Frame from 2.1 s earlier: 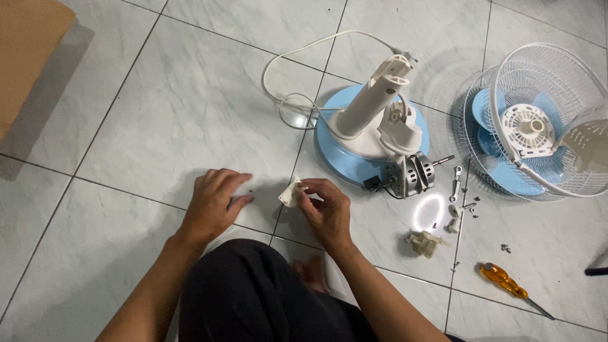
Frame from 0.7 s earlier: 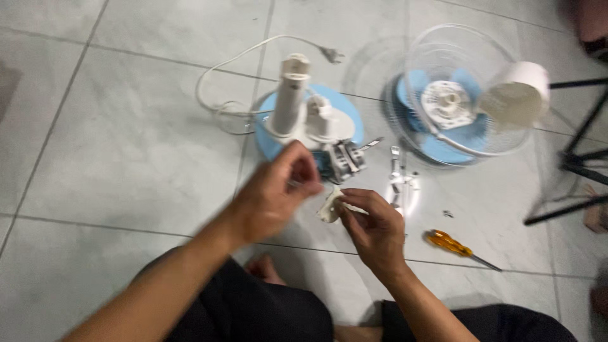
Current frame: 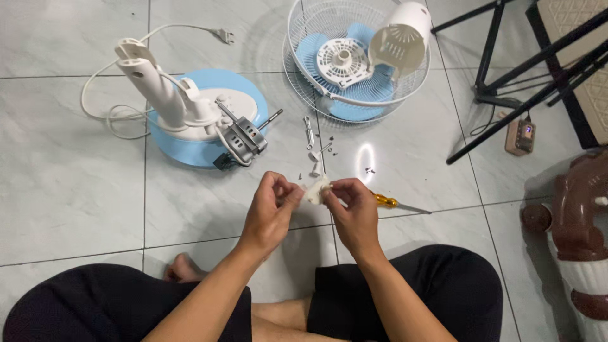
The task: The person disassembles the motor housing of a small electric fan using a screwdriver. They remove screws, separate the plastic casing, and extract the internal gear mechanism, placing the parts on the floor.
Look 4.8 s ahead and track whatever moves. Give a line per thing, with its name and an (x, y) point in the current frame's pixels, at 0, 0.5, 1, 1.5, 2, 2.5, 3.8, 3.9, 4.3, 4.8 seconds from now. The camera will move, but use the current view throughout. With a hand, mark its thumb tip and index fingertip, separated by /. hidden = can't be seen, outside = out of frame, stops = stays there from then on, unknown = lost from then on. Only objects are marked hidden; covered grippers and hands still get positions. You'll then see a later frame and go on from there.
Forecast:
white plastic gearbox cover: (316, 190) (351, 181) (344, 177) (324, 188) (319, 194) (314, 192) (320, 191) (319, 190) stops
white plastic gear shaft: (316, 168) (318, 176) (319, 184) (321, 193) (321, 194) (316, 191) stops
left hand: (300, 192)/(289, 191) (321, 188)/(323, 175) (312, 180)/(313, 161) (324, 188)/(326, 177) (316, 193)/(322, 188) (311, 193)/(312, 188) (315, 193)/(311, 188) (314, 191)/(311, 187) stops
right hand: (326, 191)/(329, 187) (359, 178)/(361, 177) (353, 175)/(355, 175) (331, 191)/(333, 188) (329, 201)/(333, 193) (360, 178)/(361, 171) (361, 179)/(362, 174) (362, 181)/(363, 174) (337, 198)/(338, 194) (336, 194)/(339, 195)

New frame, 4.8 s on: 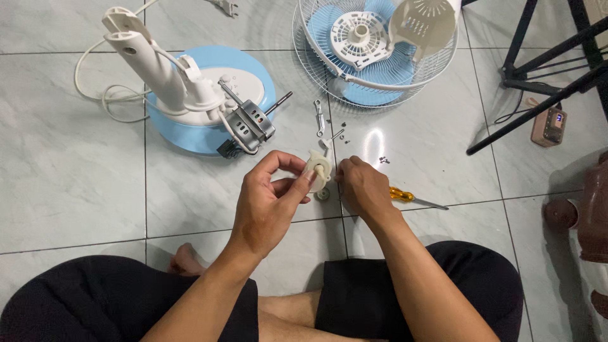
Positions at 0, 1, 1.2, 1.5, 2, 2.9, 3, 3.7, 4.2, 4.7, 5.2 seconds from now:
white plastic gearbox cover: (318, 171) (312, 169) (309, 167) (310, 168) (312, 171) (306, 170) (303, 170) (312, 168) (317, 172) (323, 180) (324, 186)
white plastic gear shaft: (321, 171) (315, 170) (312, 167) (310, 163) (312, 166) (307, 165) (306, 165) (313, 168) (321, 178) (329, 184) (331, 189)
left hand: (313, 172)/(309, 171) (307, 172)/(301, 172) (305, 170)/(299, 173) (303, 169)/(303, 172) (310, 175)/(306, 175) (310, 172)/(298, 160) (309, 170)/(299, 161) (316, 172)/(295, 151) (318, 181)/(304, 157) (328, 189)/(312, 165) (331, 189)/(313, 174)
right hand: (341, 175)/(344, 176) (352, 162)/(353, 160) (342, 174)/(346, 165) (339, 177)/(343, 168) (327, 178)/(329, 167) (317, 181)/(315, 163) (315, 182)/(314, 164) (333, 179)/(335, 164) (356, 165)/(353, 163) (337, 177)/(346, 159) (337, 178)/(341, 155)

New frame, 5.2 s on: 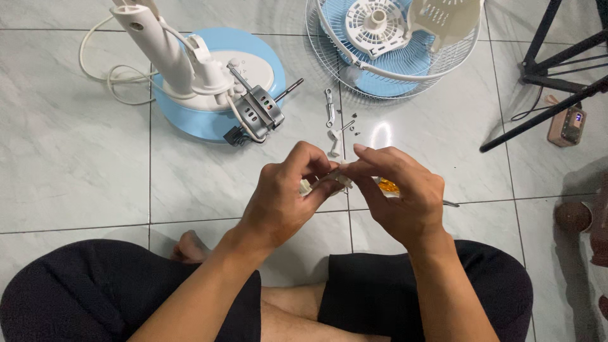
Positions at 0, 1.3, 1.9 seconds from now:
left hand: (341, 182)/(324, 166) (346, 188)/(342, 172) (346, 184)/(343, 174)

